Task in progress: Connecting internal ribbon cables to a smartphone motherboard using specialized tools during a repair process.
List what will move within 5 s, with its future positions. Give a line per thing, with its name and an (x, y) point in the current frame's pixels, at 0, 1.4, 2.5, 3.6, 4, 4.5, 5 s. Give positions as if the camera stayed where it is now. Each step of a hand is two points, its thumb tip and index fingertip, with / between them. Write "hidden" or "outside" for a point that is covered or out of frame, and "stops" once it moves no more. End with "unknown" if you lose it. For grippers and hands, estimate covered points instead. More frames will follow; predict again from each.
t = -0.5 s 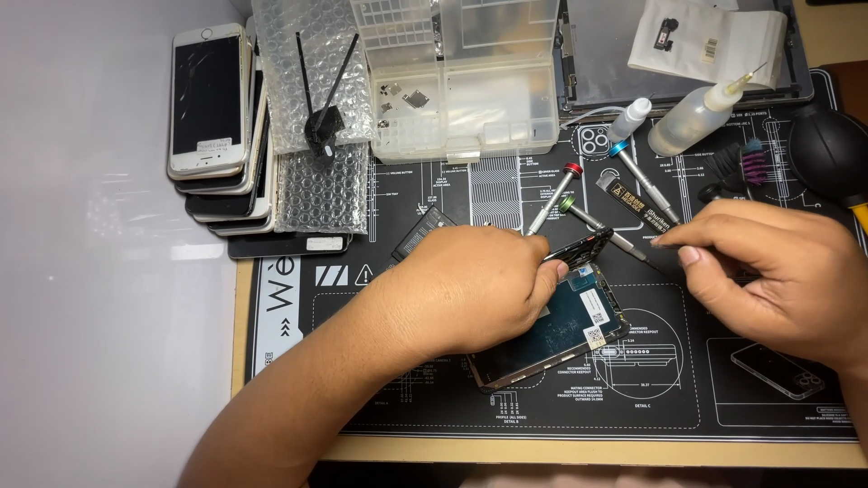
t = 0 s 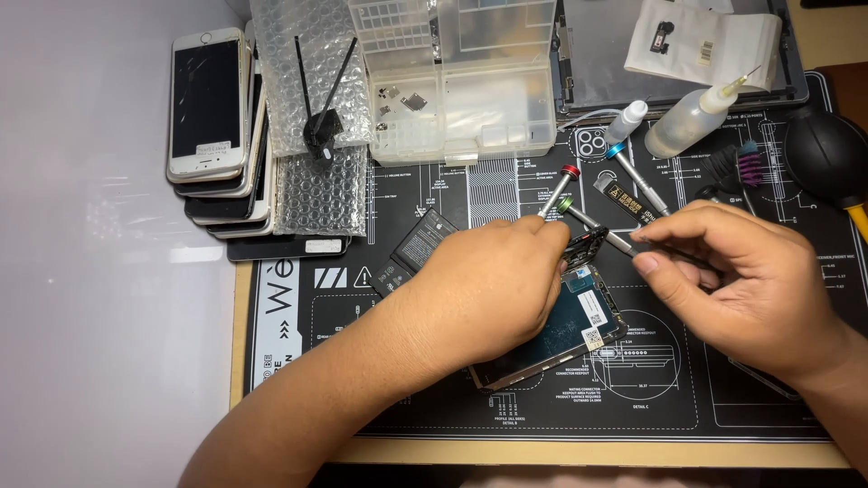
thin dark metal pry tool: (682, 256) hidden (661, 259) (654, 261) (654, 262) (651, 261) (698, 252)
left hand: (564, 268)/(544, 264) (617, 256)/(609, 272) (615, 267)/(619, 252) (499, 227)/(501, 227) (502, 234)/(481, 233) (584, 279)/(536, 262) (523, 277)/(517, 267)
right hand: (646, 257)/(639, 242) (634, 240)/(613, 241) (624, 243)/(627, 253) (611, 258)/(601, 246) (612, 257)/(601, 245) (611, 255)/(599, 243) (673, 246)/(655, 226)

